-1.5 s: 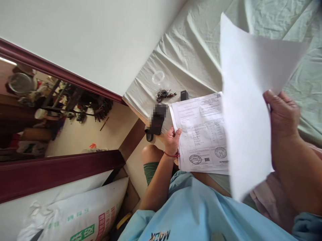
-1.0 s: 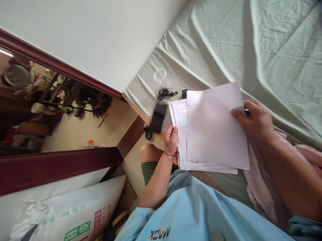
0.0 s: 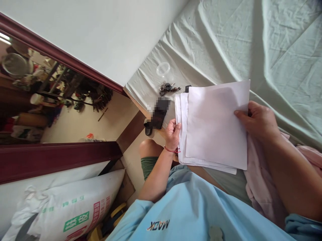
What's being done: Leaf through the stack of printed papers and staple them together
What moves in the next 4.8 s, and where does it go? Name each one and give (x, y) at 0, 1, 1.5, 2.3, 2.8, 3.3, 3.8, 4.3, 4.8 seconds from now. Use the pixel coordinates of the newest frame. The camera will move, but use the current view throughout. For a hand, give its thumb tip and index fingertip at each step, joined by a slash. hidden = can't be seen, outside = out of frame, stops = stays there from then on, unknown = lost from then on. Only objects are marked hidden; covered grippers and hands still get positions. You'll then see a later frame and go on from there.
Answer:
stack of printed papers: (205, 134) (206, 132) (208, 133) (209, 134) (208, 134) (210, 136) stops
left hand: (180, 123)/(180, 121) (182, 122)/(183, 122) (183, 123)/(185, 121) (186, 132)/(186, 120) (185, 133)/(186, 121) (188, 135)/(188, 123) (187, 135)/(188, 122) (188, 134)/(189, 126) (188, 131)/(188, 125)

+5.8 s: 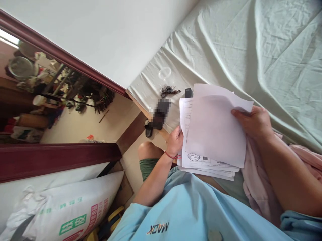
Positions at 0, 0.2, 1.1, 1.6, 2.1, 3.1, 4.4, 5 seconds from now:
single white paper sheet: (218, 126) (217, 125) (222, 120) (226, 111) (230, 110) (220, 117) (208, 132) (209, 135)
stack of printed papers: (207, 142) (207, 142) (207, 144) (205, 147) (206, 148) (208, 148) (207, 137) (208, 139)
left hand: (186, 130)/(186, 133) (185, 132)/(184, 134) (186, 135)/(187, 132) (186, 130)/(187, 128) (180, 126)/(182, 124) (186, 125)/(190, 124) (182, 123)/(184, 124) (183, 124)/(186, 125)
right hand: (234, 112)/(234, 113) (231, 113)/(232, 112) (237, 107)/(239, 105) (247, 102)/(252, 99) (244, 104)/(249, 99) (237, 110)/(238, 107) unknown

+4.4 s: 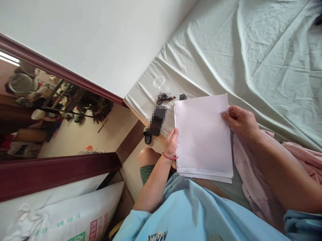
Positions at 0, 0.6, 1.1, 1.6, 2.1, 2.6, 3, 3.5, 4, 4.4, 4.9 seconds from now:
single white paper sheet: (204, 135) (205, 138) (203, 141) (209, 146) (207, 148) (208, 148) (204, 148) (202, 153) (205, 155) (206, 154) (207, 152)
stack of printed papers: (204, 141) (205, 142) (203, 143) (209, 146) (207, 148) (208, 147) (204, 148) (201, 153) (205, 154) stops
left hand: (178, 128)/(181, 129) (179, 129)/(183, 130) (179, 130)/(182, 134) (182, 140)/(182, 141) (186, 134)/(185, 134) (186, 135)/(184, 136) (182, 137)/(181, 136) (180, 140)/(177, 144) (182, 141)/(181, 145) stops

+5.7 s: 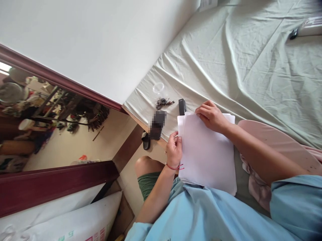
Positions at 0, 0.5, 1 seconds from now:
left hand: (180, 136)/(179, 133) (183, 133)/(186, 131) (186, 136)/(187, 135)

